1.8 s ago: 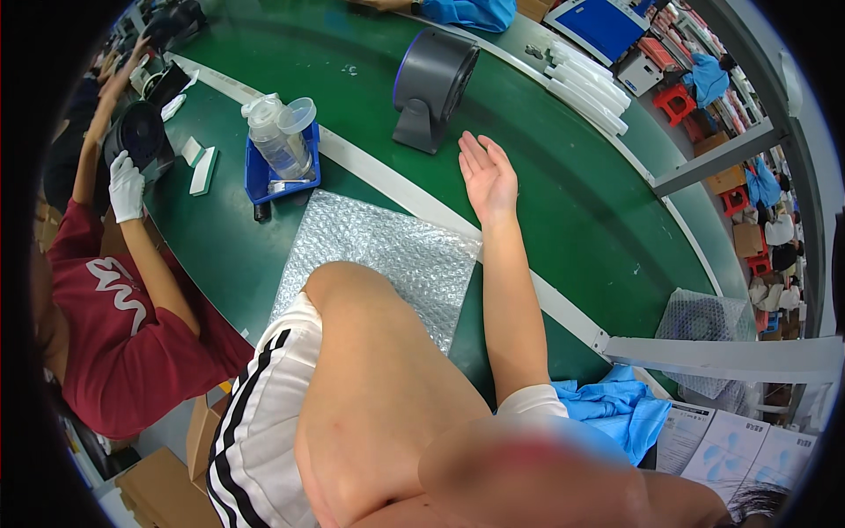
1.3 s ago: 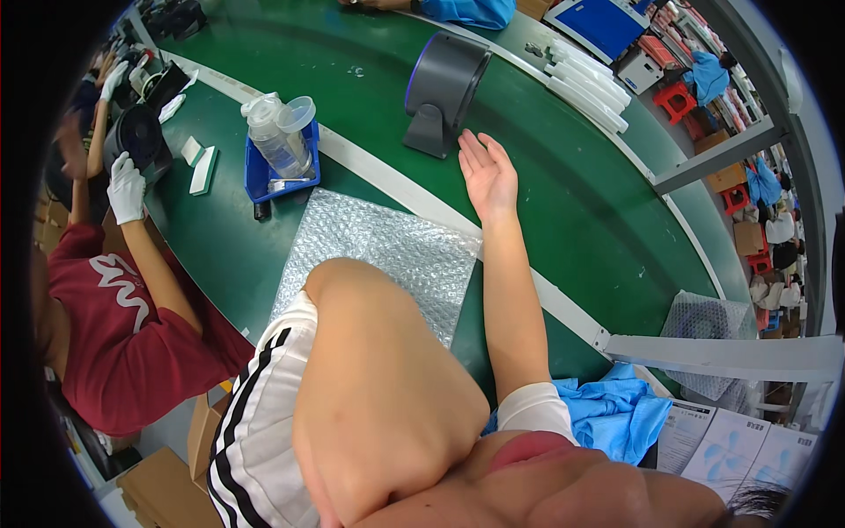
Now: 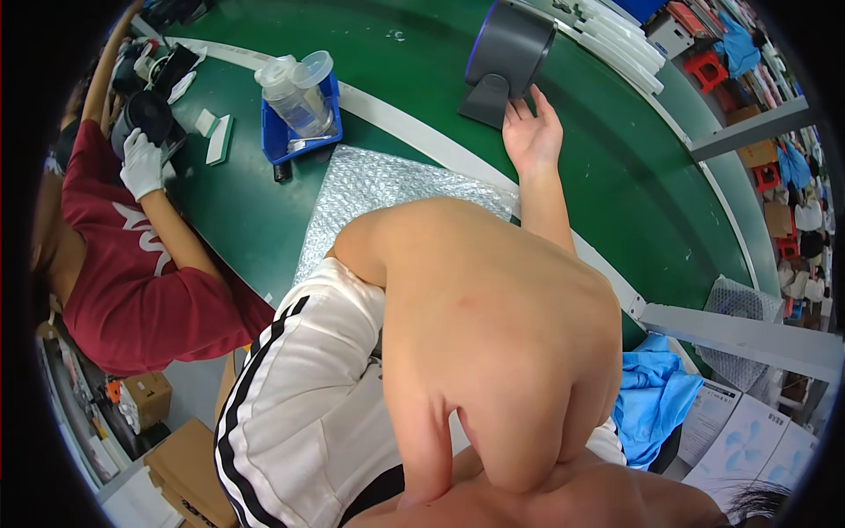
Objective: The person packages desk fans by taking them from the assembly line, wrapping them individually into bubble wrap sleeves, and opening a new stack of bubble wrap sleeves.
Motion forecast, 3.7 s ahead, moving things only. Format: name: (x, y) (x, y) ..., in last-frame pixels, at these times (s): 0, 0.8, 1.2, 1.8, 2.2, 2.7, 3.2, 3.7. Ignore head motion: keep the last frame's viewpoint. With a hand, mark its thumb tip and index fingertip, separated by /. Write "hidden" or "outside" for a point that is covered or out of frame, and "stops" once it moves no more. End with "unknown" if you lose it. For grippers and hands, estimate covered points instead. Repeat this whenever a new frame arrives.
dark gray desk fan with purple rim: (508, 55) (508, 55) (523, 66) (512, 65) outside outside (345, 2) (347, 5)
left hand: (400, 513)/(469, 416) (598, 406)/(598, 371) (548, 139)/(540, 83) (502, 118)/(469, 66) (418, 13)/outside (355, 31)/(312, 22) (349, 32)/(309, 23) (344, 34)/(308, 26)
right hand: (542, 95)/(532, 84) (556, 99)/(544, 87) (563, 99)/(542, 86) (549, 91)/(525, 71) (539, 89)/(511, 69) (544, 94)/(519, 75) unknown

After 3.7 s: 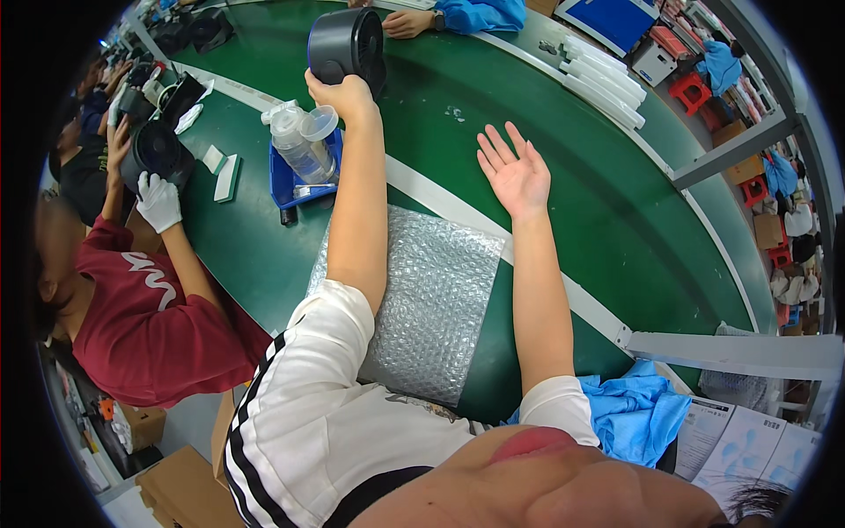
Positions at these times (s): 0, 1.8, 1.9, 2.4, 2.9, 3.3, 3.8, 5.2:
dark gray desk fan with purple rim: (347, 50) (344, 48) (344, 48) (346, 47) (345, 49) (345, 51) (348, 46) (316, 41)
left hand: (344, 81)/(311, 71) (341, 80)/(312, 70) (341, 81)/(313, 70) (342, 81)/(313, 71) (345, 82)/(312, 72) (348, 81)/(312, 70) (347, 79)/(311, 66) (331, 74)/(288, 73)

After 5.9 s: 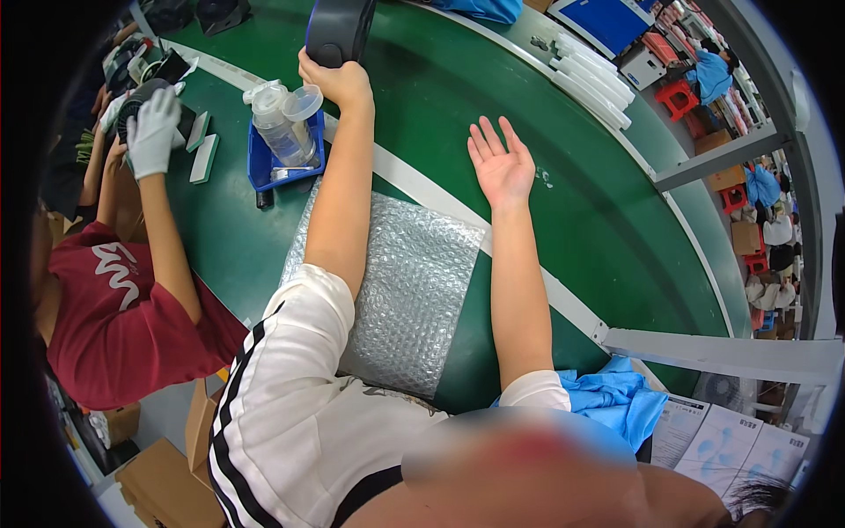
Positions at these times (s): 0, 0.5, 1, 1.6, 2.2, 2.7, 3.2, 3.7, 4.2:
dark gray desk fan with purple rim: (341, 26) (331, 37) (333, 39) (307, 31) (324, 23) (327, 21) (146, 147) stops
left hand: (339, 67)/(305, 51) (342, 79)/(301, 67) (352, 81)/(318, 76) (343, 59)/(317, 68) (347, 57)/(327, 56) (347, 58)/(323, 52) (332, 27)/(265, 53) (368, 39)/(311, 52) (369, 43)/(319, 53)

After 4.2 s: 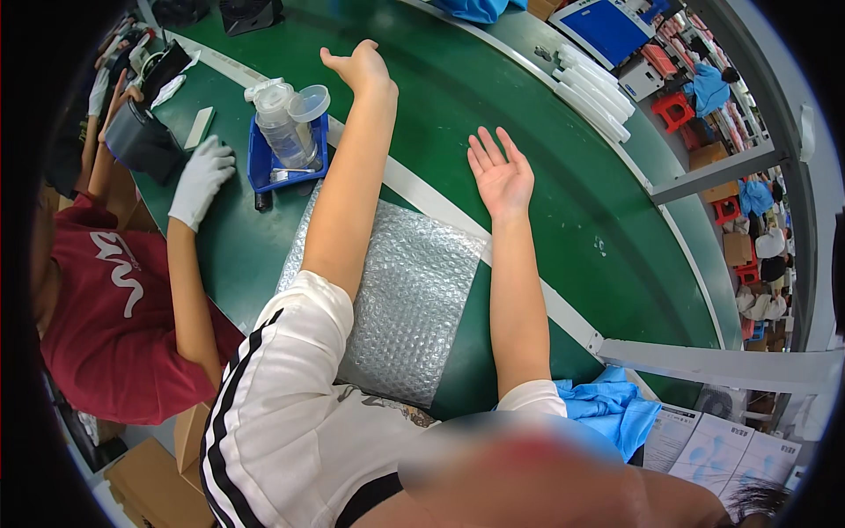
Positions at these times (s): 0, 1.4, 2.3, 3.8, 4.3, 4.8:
dark gray desk fan with purple rim: (161, 115) (161, 115) (161, 115) (161, 115) (389, 37) (497, 43)
left hand: (376, 47)/(325, 55) (378, 47)/(328, 54) (378, 47)/(329, 54) (350, 71)/(316, 55) (355, 69)/(333, 52) (428, 49)/(444, 16)

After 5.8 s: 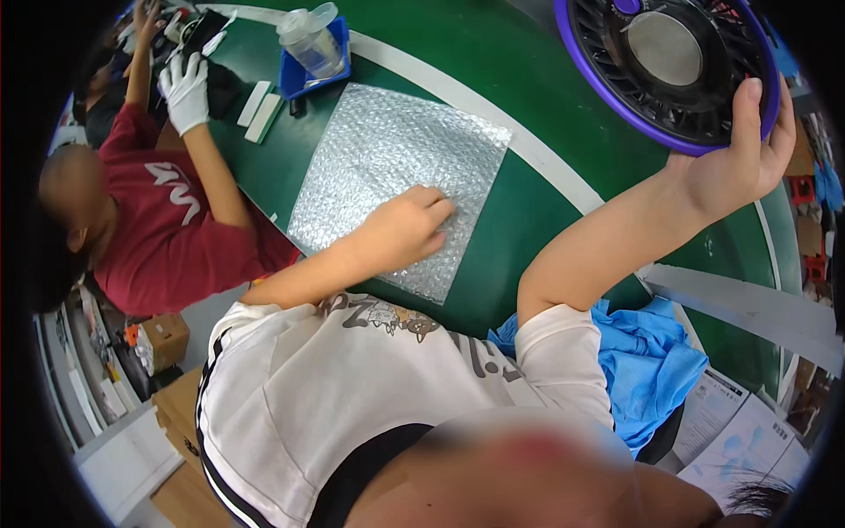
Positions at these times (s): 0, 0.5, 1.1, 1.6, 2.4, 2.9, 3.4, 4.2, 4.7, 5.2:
dark gray desk fan with purple rim: (664, 55) (677, 65) (660, 56) (630, 46) (739, 203) stops
clear bubble wrap sleeve: (396, 185) (378, 169) outside (619, 34) (735, 200) stops
left hand: (441, 235)/(439, 209) (374, 213)/(387, 201) outside (656, 197)/(658, 182) (592, 180)/(602, 163) (586, 179)/(599, 161) (586, 179)/(599, 161) (583, 179)/(597, 151) (585, 181)/(600, 153) unknown
right hand: (753, 83)/(767, 76) (768, 114)/(780, 96) (679, 81)/(739, 61) (671, 56)/(701, 42) (735, 213)/(745, 165) (575, 456)/(597, 462) (576, 452)/(593, 443) (452, 309)/(521, 319) (426, 284)/(520, 317) (410, 283)/(508, 304)

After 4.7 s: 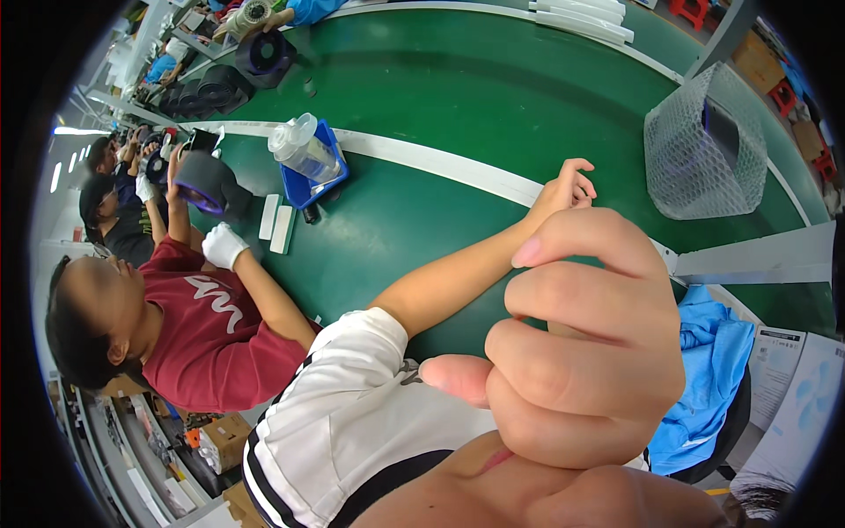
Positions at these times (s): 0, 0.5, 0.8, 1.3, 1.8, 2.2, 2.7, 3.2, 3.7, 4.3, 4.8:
stack of bubble wrap sleeves: hidden hidden hidden hidden hidden hidden hidden hidden hidden (568, 459) (573, 481)
right hand: (449, 368)/(525, 376) (436, 370)/(514, 368) (429, 370)/(511, 365) (430, 370)/(509, 368) (438, 376)/(507, 370) (339, 281)/(362, 283) (474, 417)/(469, 396) (559, 447)/(562, 446) (573, 437)/(575, 437) (547, 464)/(543, 458) (597, 464)/(599, 458)

